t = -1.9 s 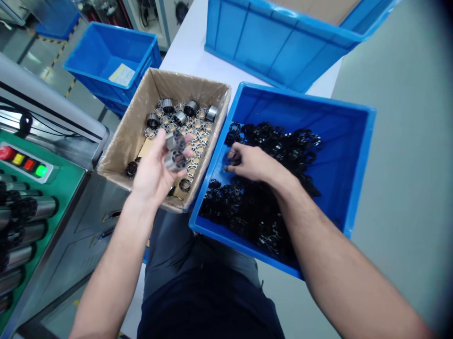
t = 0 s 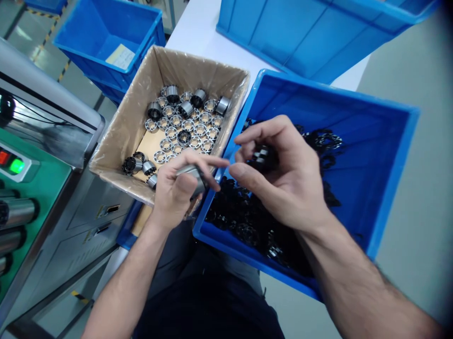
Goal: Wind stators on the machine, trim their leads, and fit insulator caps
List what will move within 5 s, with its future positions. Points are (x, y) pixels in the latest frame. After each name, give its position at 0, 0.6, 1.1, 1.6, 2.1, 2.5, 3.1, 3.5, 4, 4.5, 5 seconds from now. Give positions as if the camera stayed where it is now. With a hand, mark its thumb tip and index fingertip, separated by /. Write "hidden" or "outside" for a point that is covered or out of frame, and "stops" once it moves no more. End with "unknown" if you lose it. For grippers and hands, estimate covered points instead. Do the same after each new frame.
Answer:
silver stator core: (190, 179) (192, 157) (199, 171) (180, 160) (159, 146) (146, 138) stops
silver stator core: (193, 191) (189, 185) (197, 194) (195, 181) (193, 168) (191, 158) (196, 172) (196, 172) (198, 175) (191, 181) (201, 169)
black plastic insulator cap: (262, 156) (219, 162) (210, 172) hidden hidden hidden hidden hidden hidden hidden hidden
black plastic insulator cap: hidden hidden hidden hidden hidden (254, 149) (208, 172) (209, 173) (207, 177) hidden hidden
black plastic insulator cap: hidden hidden hidden hidden hidden hidden (243, 173) (241, 175) (231, 173) (221, 172) (210, 170)
left hand: (197, 160)/(204, 177) (189, 142)/(200, 138) (195, 149)/(209, 160) (201, 158)/(190, 151) (184, 145)/(171, 126) (193, 137)/(201, 153) (195, 159)/(213, 147) (197, 167)/(214, 151) (195, 165)/(211, 156) (218, 172)/(208, 180) (197, 152)/(210, 162)
right hand: (221, 170)/(227, 153) (214, 176)/(212, 155) (205, 190)/(207, 165) (231, 159)/(224, 146) unknown

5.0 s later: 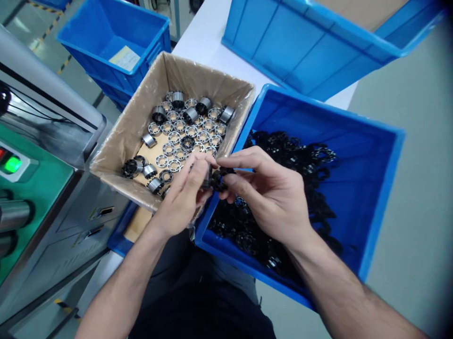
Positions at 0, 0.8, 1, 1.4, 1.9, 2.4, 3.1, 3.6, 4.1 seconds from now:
silver stator core: (209, 176) (207, 176) (199, 171) (150, 147) hidden hidden hidden hidden hidden
black plastic insulator cap: (221, 179) (218, 181) (211, 169) hidden hidden hidden hidden hidden hidden
left hand: (208, 160)/(216, 170) (216, 169)/(229, 171) (210, 169)/(206, 158) (162, 160)/(152, 145) (115, 321)/outside (126, 328)/(134, 338) outside outside unknown
right hand: (219, 176)/(216, 167) (221, 175)/(213, 175) (223, 169)/(214, 162) (232, 163)/(223, 155) (174, 162)/(166, 145) (170, 198)/(169, 183) (164, 201)/(171, 197) unknown

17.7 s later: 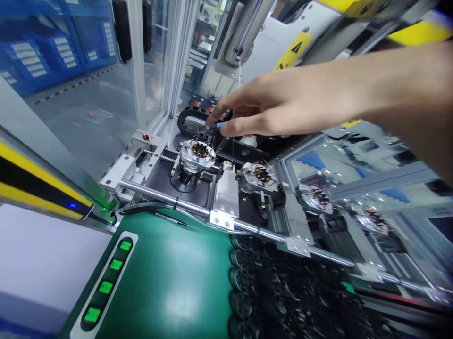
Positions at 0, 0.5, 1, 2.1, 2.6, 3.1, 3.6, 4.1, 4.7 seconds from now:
blue-handled cutting pliers: (218, 125) (159, 302) outside (179, 334) stops
copper-wound stator: (199, 150) (199, 150) (199, 150) (185, 140) (197, 138) (132, 270) stops
copper-wound stator: (260, 174) (260, 174) (260, 174) (265, 172) (171, 290) (156, 273) (157, 278) stops
copper-wound stator: (319, 196) (319, 196) (319, 196) (319, 196) (319, 196) (319, 196) (319, 196) (322, 189) (310, 186)
copper-wound stator: (373, 219) (373, 219) (373, 219) (373, 219) (373, 219) (373, 219) (373, 219) (387, 209) outside
right hand: (221, 132)/(215, 122) outside outside (251, 199)/(248, 183) (175, 334)/(178, 288) (153, 302)/(157, 268) (427, 239)/(414, 219) (370, 224)/(363, 213) outside

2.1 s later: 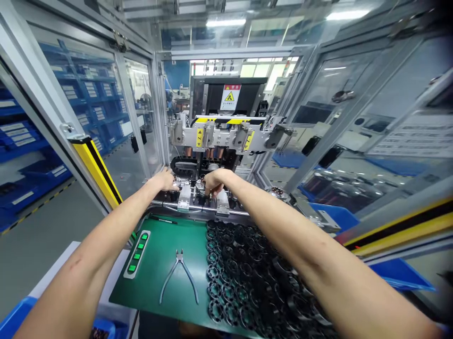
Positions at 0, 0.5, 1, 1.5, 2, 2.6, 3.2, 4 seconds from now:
copper-wound stator: (171, 178) (173, 176) (153, 243) stops
copper-wound stator: (205, 183) (169, 238) (165, 243) stops
copper-wound stator: (238, 189) (238, 189) (238, 189) (238, 189) (241, 184) (240, 185) (248, 158) (154, 237)
copper-wound stator: (277, 192) (277, 192) (277, 192) (277, 192) (280, 186) (304, 170) outside (166, 240)
left hand: (177, 188)/(174, 181) (178, 182)/(174, 175) (157, 250)/(152, 246) (191, 212)/(191, 203) (249, 189)/(242, 182) (246, 192)/(238, 184) (248, 171)/(236, 173) (159, 257)/(160, 245)
right hand: (198, 195)/(201, 190) (171, 251)/(173, 240) (164, 256)/(166, 243) (264, 191)/(265, 186) (275, 197)/(276, 192) (298, 183)/(305, 187) outside (199, 270)/(198, 258)

